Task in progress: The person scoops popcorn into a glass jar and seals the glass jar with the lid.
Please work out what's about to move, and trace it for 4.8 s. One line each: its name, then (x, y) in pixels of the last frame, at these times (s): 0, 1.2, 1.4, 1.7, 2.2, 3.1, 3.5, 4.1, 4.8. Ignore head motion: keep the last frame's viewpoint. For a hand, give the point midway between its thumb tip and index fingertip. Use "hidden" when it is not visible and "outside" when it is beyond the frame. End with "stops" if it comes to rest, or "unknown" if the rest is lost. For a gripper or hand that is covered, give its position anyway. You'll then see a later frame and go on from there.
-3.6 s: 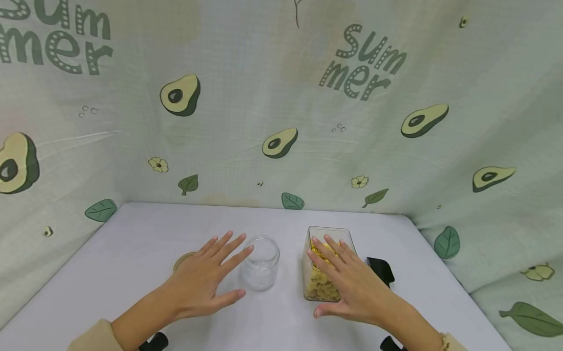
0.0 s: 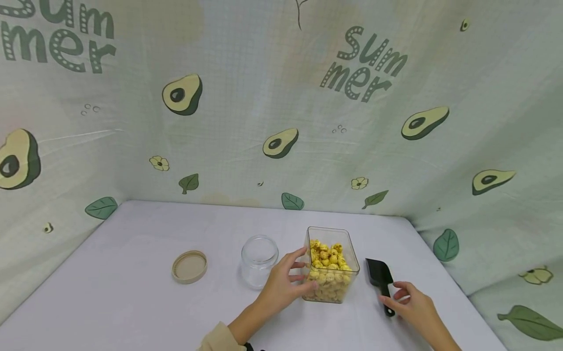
black plastic scoop: (382, 280) (382, 279) (383, 276) (384, 269) (384, 255) (366, 235) (356, 240) (352, 248) (342, 247)
right hand: (392, 296) (397, 303) (400, 301) (403, 293) (409, 281) (402, 247) (391, 241) (381, 237) (370, 236)

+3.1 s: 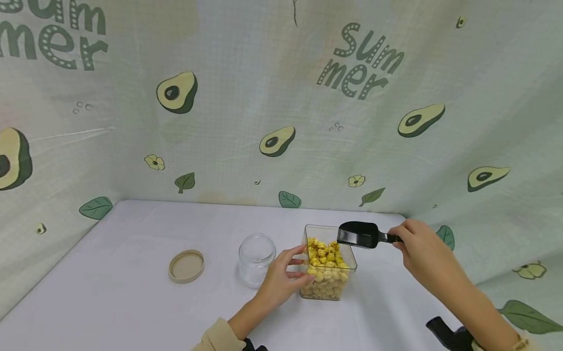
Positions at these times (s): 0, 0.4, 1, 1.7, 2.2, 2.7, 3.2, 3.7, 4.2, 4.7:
black plastic scoop: (365, 235) (355, 240) (351, 247) (344, 248) (344, 248) (343, 248) (340, 250) (341, 251) (337, 258) (337, 258)
right hand: (399, 245) (389, 239) (378, 235) (368, 234) (365, 234) (361, 234) (358, 237) (359, 236) (355, 255) (355, 258)

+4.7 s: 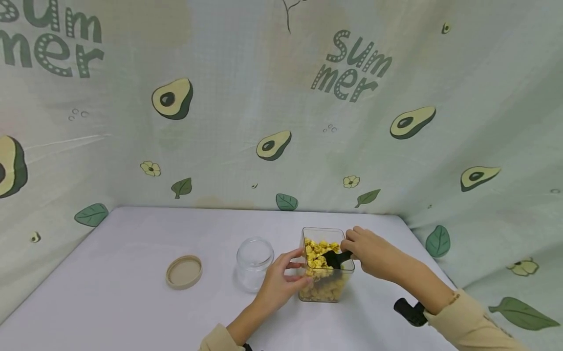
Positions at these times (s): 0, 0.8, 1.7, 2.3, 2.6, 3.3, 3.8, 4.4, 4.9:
black plastic scoop: (334, 259) (333, 259) (327, 248) (326, 253) (328, 253) (329, 253) (332, 250) (335, 243) (333, 240)
scoopful of yellow popcorn: hidden (321, 261) (315, 248) (313, 255) (316, 253) (319, 250) (322, 248) (326, 240) (324, 238)
right hand: (353, 259) (350, 261) (346, 249) (344, 255) (347, 255) (352, 256) (355, 254) (359, 246) (358, 244)

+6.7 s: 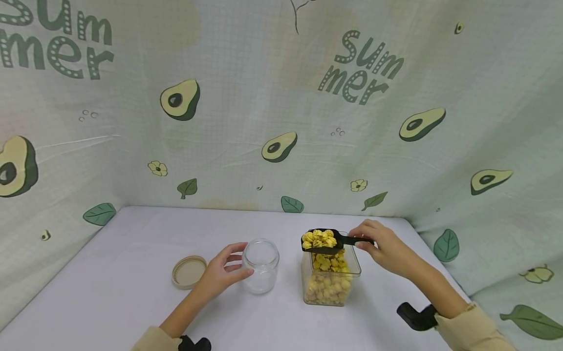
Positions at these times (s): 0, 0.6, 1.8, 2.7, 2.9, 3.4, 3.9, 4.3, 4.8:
black plastic scoop: (330, 241) (319, 240) (286, 241) (283, 243) (282, 243) (281, 241) (288, 236) (302, 234) (315, 233)
scoopful of yellow popcorn: (319, 239) (308, 237) (278, 241) (267, 252) (255, 283) stops
right hand: (356, 244) (344, 243) (310, 237) (305, 237) (304, 236) (305, 234) (315, 233) (330, 234) (345, 237)

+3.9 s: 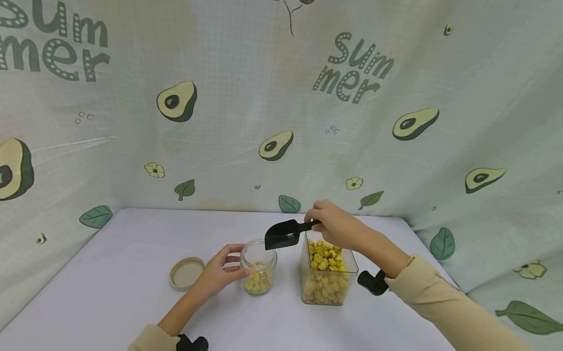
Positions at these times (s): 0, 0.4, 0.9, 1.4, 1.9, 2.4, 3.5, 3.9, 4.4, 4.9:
black plastic scoop: (287, 233) (300, 231) (313, 229) (325, 231) (337, 235) (341, 235) (342, 232) (342, 236) (343, 240) (336, 243)
left hand: (248, 262) (248, 263) (247, 262) (246, 260) (247, 257) (287, 259) (311, 263) stops
right hand: (313, 229) (327, 229) (341, 232) (353, 235) (365, 240) (368, 241) (371, 232) (371, 232) (370, 234) (355, 237)

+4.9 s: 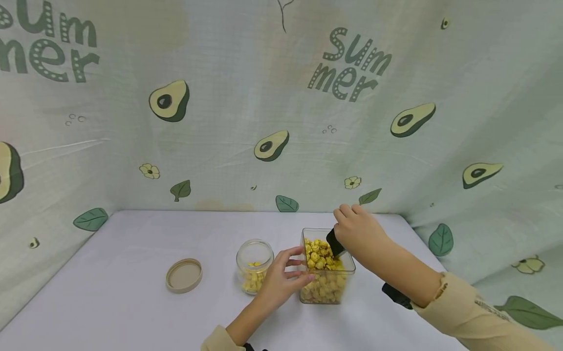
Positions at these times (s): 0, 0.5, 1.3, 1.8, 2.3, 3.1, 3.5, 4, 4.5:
black plastic scoop: (335, 243) (332, 252) (326, 257) (326, 256) (329, 254) (329, 256) (331, 257) stops
right hand: (355, 237) (350, 243) (346, 252) (343, 253) (346, 251) (344, 256) (349, 256) (352, 258) (356, 260)

